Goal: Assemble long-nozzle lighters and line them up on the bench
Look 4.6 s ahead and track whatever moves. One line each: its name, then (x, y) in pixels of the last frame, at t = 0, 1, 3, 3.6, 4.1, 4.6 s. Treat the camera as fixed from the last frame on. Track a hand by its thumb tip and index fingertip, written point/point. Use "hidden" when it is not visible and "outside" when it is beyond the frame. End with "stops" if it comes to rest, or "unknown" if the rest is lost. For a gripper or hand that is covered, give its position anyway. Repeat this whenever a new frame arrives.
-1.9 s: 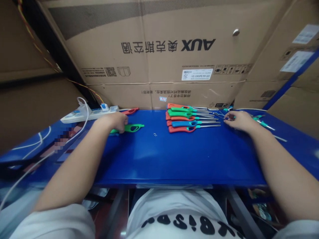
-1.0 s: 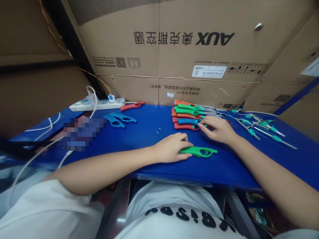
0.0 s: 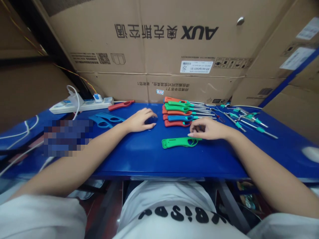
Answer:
green lighter shell half: (179, 143) (176, 137) (178, 140) (180, 141) stops
green lighter shell half: (179, 141) (177, 134) (181, 130) stops
metal nozzle with teal collar and wires: hidden hidden (235, 106) (210, 131) (207, 135) (210, 142)
left hand: (156, 125)/(157, 120) (173, 145)/(171, 134) (171, 143)/(170, 139) (179, 138)/(179, 115) (177, 132)/(177, 119) (178, 135)/(178, 135)
right hand: (189, 137)/(193, 136) (190, 138)/(191, 136) (227, 105)/(231, 105) (200, 130)/(203, 129) (197, 135)/(195, 134) (202, 141)/(198, 143)

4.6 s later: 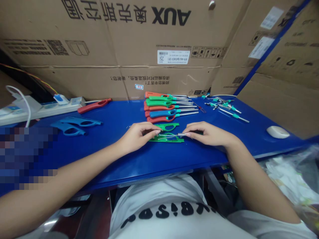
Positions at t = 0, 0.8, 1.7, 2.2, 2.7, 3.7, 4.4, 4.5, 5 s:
green lighter shell half: (166, 139) (166, 140) (166, 140) (165, 140) (165, 140) (163, 145) stops
metal nozzle with teal collar and wires: (192, 135) (195, 141) (194, 141) (194, 141) (194, 140) (195, 138) stops
left hand: (161, 132)/(162, 132) (162, 137)/(165, 136) (163, 138)/(165, 138) (159, 144)/(166, 136) (157, 145)/(164, 139) (161, 150)/(169, 145) (162, 151)/(168, 149) stops
right hand: (185, 135)/(182, 138) (189, 141)/(190, 142) (188, 140)/(191, 143) (188, 140)/(189, 142) (188, 141)/(189, 142) (177, 147)/(176, 147) (178, 150)/(175, 148) (178, 150)/(175, 149) (176, 152)/(173, 146)

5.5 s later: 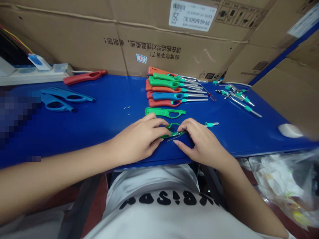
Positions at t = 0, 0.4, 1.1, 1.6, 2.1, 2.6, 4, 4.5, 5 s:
green lighter shell half: (167, 131) (168, 131) (168, 131) (167, 131) (166, 131) (168, 131) (165, 127) stops
left hand: (163, 137)/(171, 137) (163, 137)/(170, 137) (163, 137)/(170, 137) (162, 138)/(169, 138) (162, 137)/(169, 139) (163, 137)/(171, 136) (160, 128)/(166, 126) (160, 127)/(165, 126) (159, 125)/(163, 125)
right hand: (177, 141)/(179, 134) (180, 140)/(178, 134) (181, 139)/(177, 135) (178, 141)/(173, 135) (176, 143)/(171, 135) (180, 138)/(173, 127) (221, 92)/(224, 90) (221, 93)/(224, 91) (222, 93)/(224, 93)

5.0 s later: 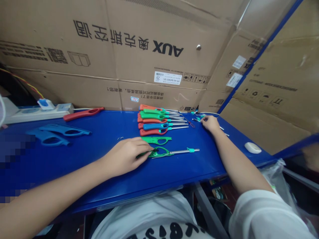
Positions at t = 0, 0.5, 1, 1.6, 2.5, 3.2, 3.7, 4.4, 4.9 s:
teal plastic trigger: (203, 119) (172, 143) (159, 154) (159, 154) (159, 155) (159, 157) (158, 154) stops
left hand: (150, 152)/(154, 152) (153, 157)/(157, 151) (153, 160)/(155, 153) (154, 162)/(156, 154) (155, 162)/(156, 156) (154, 163)/(161, 156) (152, 162)/(157, 152) (151, 160)/(155, 152) (150, 158)/(155, 152)
right hand: (200, 120)/(201, 121) (181, 143)/(179, 145) (167, 152)/(166, 155) (167, 155)/(166, 158) (169, 156)/(166, 159) (168, 157)/(165, 159) (193, 120)/(191, 122) (211, 123)/(212, 121) (209, 122)/(212, 122)

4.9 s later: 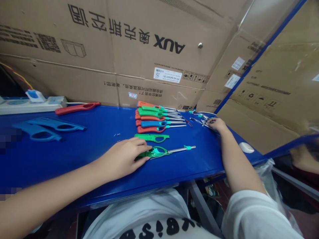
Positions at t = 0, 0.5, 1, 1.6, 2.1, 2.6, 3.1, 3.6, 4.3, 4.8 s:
small silver metal part: (208, 123) (216, 113) (146, 134) (154, 145) (153, 145) (154, 145) stops
left hand: (148, 156)/(152, 150) (150, 156)/(155, 149) (154, 141)/(156, 141) (154, 149)/(150, 157) (153, 149)/(152, 151) (154, 150)/(152, 148) (155, 152)/(152, 150) (156, 153)/(153, 151) (157, 153)/(154, 153) (157, 152)/(153, 150)
right hand: (206, 122)/(209, 122) (214, 113)/(216, 113) (152, 140)/(152, 140) (159, 159)/(157, 159) (158, 153)/(158, 155) (160, 146)/(160, 145) (161, 147)/(160, 147) (160, 148)/(160, 149) (159, 148)/(160, 151) (159, 144)/(163, 146)

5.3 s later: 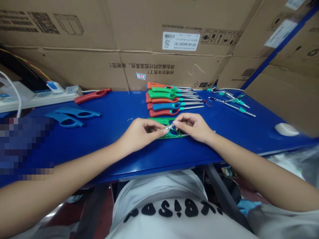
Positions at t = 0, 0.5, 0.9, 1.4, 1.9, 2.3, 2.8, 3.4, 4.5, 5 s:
small silver metal part: (169, 127) (161, 134) (162, 134) (164, 134) (164, 135) (164, 136) (165, 137) (166, 136) hidden hidden
left hand: (169, 132)/(166, 131) (160, 135)/(159, 134) (161, 135)/(161, 134) (161, 135)/(162, 134) (161, 135)/(162, 134) (162, 138)/(160, 136) (163, 139)/(161, 139) (163, 139)/(163, 131) (163, 139)/(174, 136) (163, 136)/(172, 127)
right hand: (173, 123)/(175, 126) (173, 127)/(173, 129) (173, 133)/(167, 130) (173, 133)/(167, 129) (173, 131)/(167, 128) (171, 132)/(167, 128) (169, 132)/(168, 126) (182, 121)/(178, 121) (190, 134)/(186, 131) (179, 125)/(178, 124)

